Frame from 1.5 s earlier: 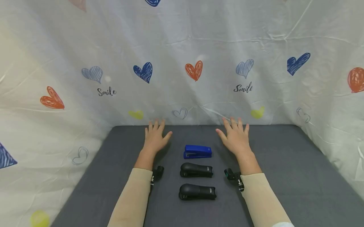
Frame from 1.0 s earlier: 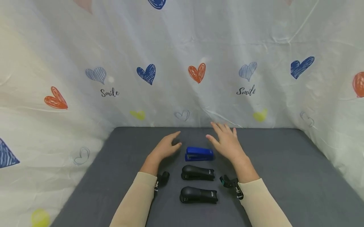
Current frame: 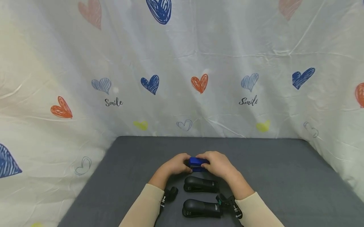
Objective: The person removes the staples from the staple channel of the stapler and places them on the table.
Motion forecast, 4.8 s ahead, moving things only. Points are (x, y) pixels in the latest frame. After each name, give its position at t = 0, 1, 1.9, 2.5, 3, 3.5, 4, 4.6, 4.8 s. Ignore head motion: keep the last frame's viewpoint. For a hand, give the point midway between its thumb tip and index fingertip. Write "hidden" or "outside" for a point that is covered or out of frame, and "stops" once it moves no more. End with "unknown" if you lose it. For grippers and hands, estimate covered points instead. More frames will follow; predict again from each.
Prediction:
blue stapler: (198, 164) (205, 166) (209, 163) (212, 161) (210, 161) (207, 162) stops
right hand: (198, 162) (209, 150) (225, 151) (231, 156) (226, 156) (209, 160) (205, 160) (201, 158) (201, 156)

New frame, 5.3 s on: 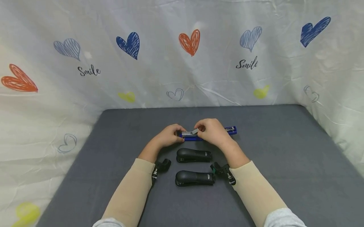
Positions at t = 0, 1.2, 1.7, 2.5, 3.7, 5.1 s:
blue stapler: (197, 137) (206, 135) (206, 135) (206, 135) (207, 135) (192, 137)
silver staple strip: (195, 131) (225, 117) (243, 122) (242, 135) stops
right hand: (195, 130) (227, 117) (245, 121) (245, 134) (241, 122) (191, 136)

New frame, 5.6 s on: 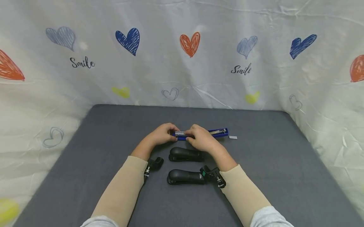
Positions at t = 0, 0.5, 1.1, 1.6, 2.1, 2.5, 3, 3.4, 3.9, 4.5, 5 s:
blue stapler: (185, 137) (185, 138) (212, 135) (208, 133) (211, 132) (193, 137) (199, 136) stops
silver staple strip: (180, 133) (180, 132) (179, 135) (180, 135) (181, 132) (190, 131) (214, 128) (229, 126) (245, 130) (248, 139) (249, 138)
right hand: (184, 136) (183, 134) (182, 138) (181, 135) (182, 133) (191, 127) (214, 128) (230, 127) (247, 131) (248, 139) (247, 134)

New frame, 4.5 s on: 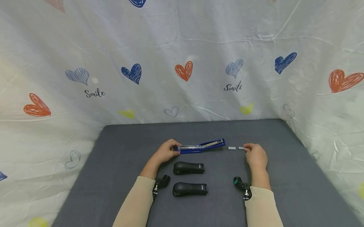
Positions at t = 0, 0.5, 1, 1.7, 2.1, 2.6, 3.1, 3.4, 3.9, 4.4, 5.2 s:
black stapler: (188, 168) (188, 168) (188, 168) (179, 168) (180, 167) (186, 166) (195, 168) (198, 168) (201, 167) (201, 167) (193, 169)
left hand: (180, 150) (175, 148) (171, 167) (176, 170) stops
right hand: (245, 148) (244, 143) (222, 136) (176, 168) (176, 167) (180, 164) (201, 158) (210, 158) (223, 164) (217, 155) (192, 170)

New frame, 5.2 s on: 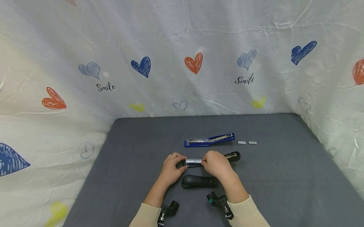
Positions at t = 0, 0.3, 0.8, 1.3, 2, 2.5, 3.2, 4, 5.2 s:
black stapler: (202, 163) (201, 163) (201, 164) (208, 162) (210, 162) (209, 162) (210, 162) (209, 162) (196, 164)
silver staple strip: (197, 161) (197, 161) (197, 160) (209, 153) (245, 151) (245, 161) stops
right hand: (200, 164) (200, 163) (196, 160) (211, 153) (246, 153) (248, 162) (249, 158) (216, 151) (194, 162)

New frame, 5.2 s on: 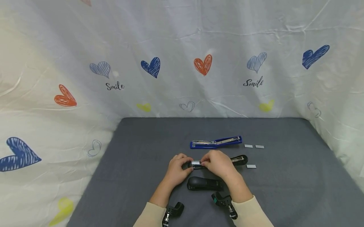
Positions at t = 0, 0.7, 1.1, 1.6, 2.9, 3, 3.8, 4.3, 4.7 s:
black stapler: (202, 166) (229, 162) (228, 162) (233, 162) (216, 163) stops
silver staple strip: (196, 163) (195, 163) (195, 162) (198, 161) (265, 159) (268, 162) (267, 167) stops
left hand: (192, 164) (192, 164) (192, 164) (192, 164) (192, 164) (192, 164) (192, 164) (189, 163) (192, 183)
right hand: (200, 164) (197, 164) (194, 161) (199, 161) (267, 160) (269, 162) (267, 163) (246, 153) (226, 159)

